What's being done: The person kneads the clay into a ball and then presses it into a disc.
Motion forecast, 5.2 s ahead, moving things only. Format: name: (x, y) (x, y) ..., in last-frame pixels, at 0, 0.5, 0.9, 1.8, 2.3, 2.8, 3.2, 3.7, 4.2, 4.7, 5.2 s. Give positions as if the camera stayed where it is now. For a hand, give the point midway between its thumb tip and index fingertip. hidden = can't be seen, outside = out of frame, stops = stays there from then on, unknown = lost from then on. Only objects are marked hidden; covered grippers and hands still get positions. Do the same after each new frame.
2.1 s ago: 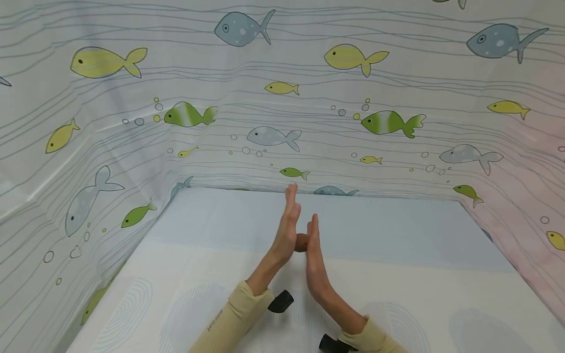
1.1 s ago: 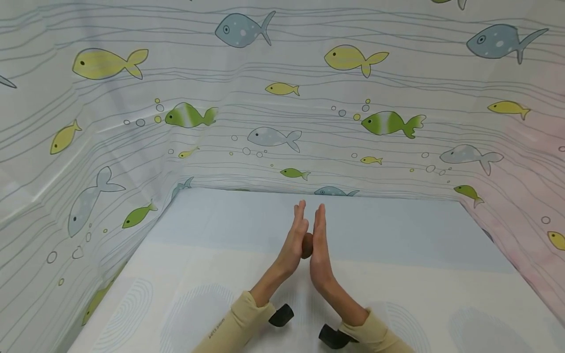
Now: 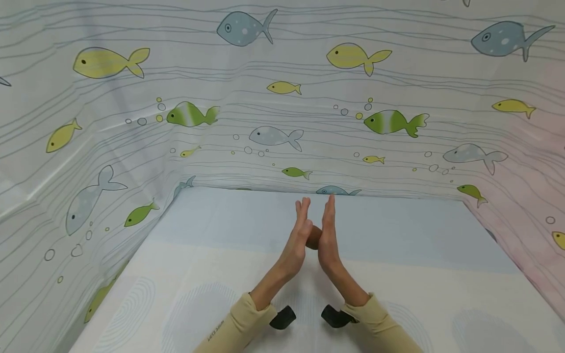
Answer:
brown clay ball: (313, 237) (310, 238) (306, 241) (307, 241) (311, 241) (315, 241) (309, 241) (305, 240) (301, 241) (302, 241) (308, 242)
left hand: (303, 209) (301, 202) (297, 198) (298, 205) (300, 211) (305, 213) (301, 206) (295, 199) (291, 200) (291, 205) (298, 210)
right hand: (325, 203) (320, 209) (314, 220) (317, 217) (324, 208) (325, 208) (318, 215) (312, 220) (309, 223) (311, 221) (317, 215)

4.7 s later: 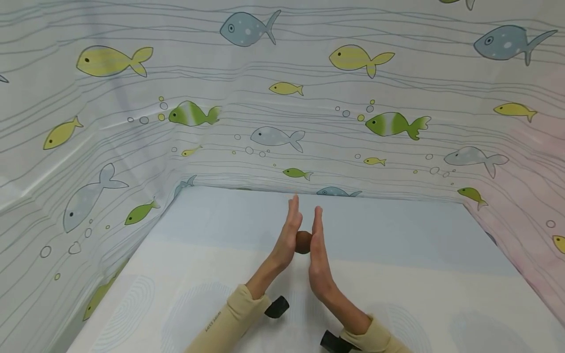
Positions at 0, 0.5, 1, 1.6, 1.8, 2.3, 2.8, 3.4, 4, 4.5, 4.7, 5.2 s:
brown clay ball: (303, 242) (309, 243) (315, 241) (316, 239) (313, 238) (305, 240) (303, 241) (306, 243) (314, 242) (310, 241) (307, 241) (301, 244)
left hand: (293, 205) (300, 211) (305, 215) (305, 210) (302, 206) (295, 200) (295, 201) unknown
right hand: (312, 222) (318, 216) (325, 207) unknown

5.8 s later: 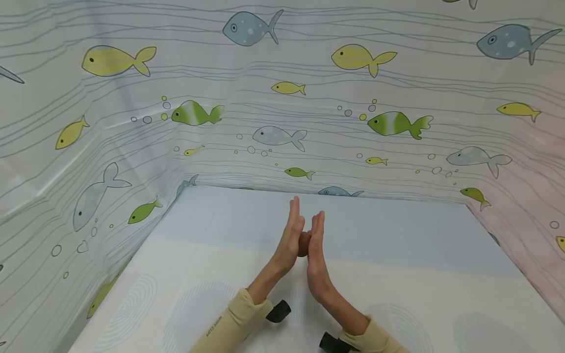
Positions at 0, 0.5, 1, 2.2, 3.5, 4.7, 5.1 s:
brown clay ball: (304, 244) (306, 242) (314, 240) (313, 241) (308, 242) (316, 242) (309, 241)
left hand: (293, 207) (297, 212) (304, 217) (305, 205) (301, 210) (306, 217) (300, 206)
right hand: (313, 224) (318, 217) (327, 205) (320, 216) (316, 216) (325, 212) (317, 220)

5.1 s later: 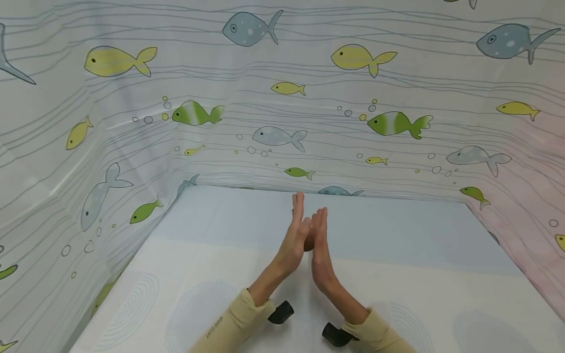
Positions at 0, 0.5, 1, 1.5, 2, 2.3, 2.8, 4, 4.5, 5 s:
left hand: (300, 206) (298, 206) (298, 211) (301, 219) (305, 223) (307, 222) (304, 210) (294, 207) (299, 216) (302, 221)

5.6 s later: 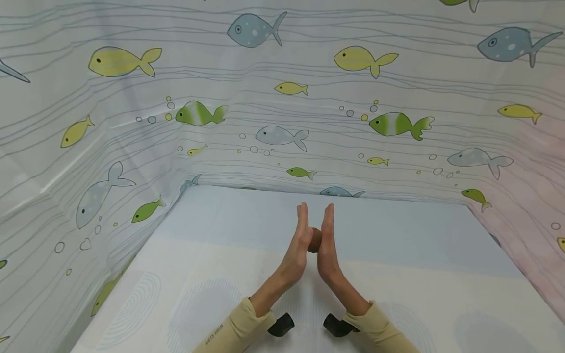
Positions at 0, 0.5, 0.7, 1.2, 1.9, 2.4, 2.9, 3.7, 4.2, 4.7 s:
brown clay ball: (314, 240) (308, 238) (306, 238) (304, 241) (305, 244) (304, 247) (307, 248) (321, 242) (315, 243) (308, 246)
left hand: (302, 216) (295, 204) (293, 199) unknown
right hand: (325, 213) (318, 219) (315, 225) (311, 231) (312, 231) (312, 228) (315, 222) (330, 213) (323, 218) (314, 227)

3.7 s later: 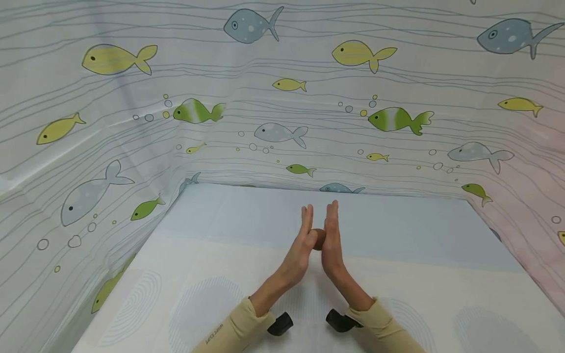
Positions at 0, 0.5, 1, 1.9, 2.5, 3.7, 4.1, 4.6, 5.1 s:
brown clay ball: (320, 239) (314, 240) (306, 243) (306, 242) (309, 243) (320, 240) (316, 242) (314, 243) (310, 243)
left hand: (308, 218) (305, 208) (301, 202) (296, 205) (301, 214) unknown
right hand: (329, 209) (322, 215) (313, 224) (314, 229) (318, 221) (331, 211) (324, 216) (319, 221) (315, 228)

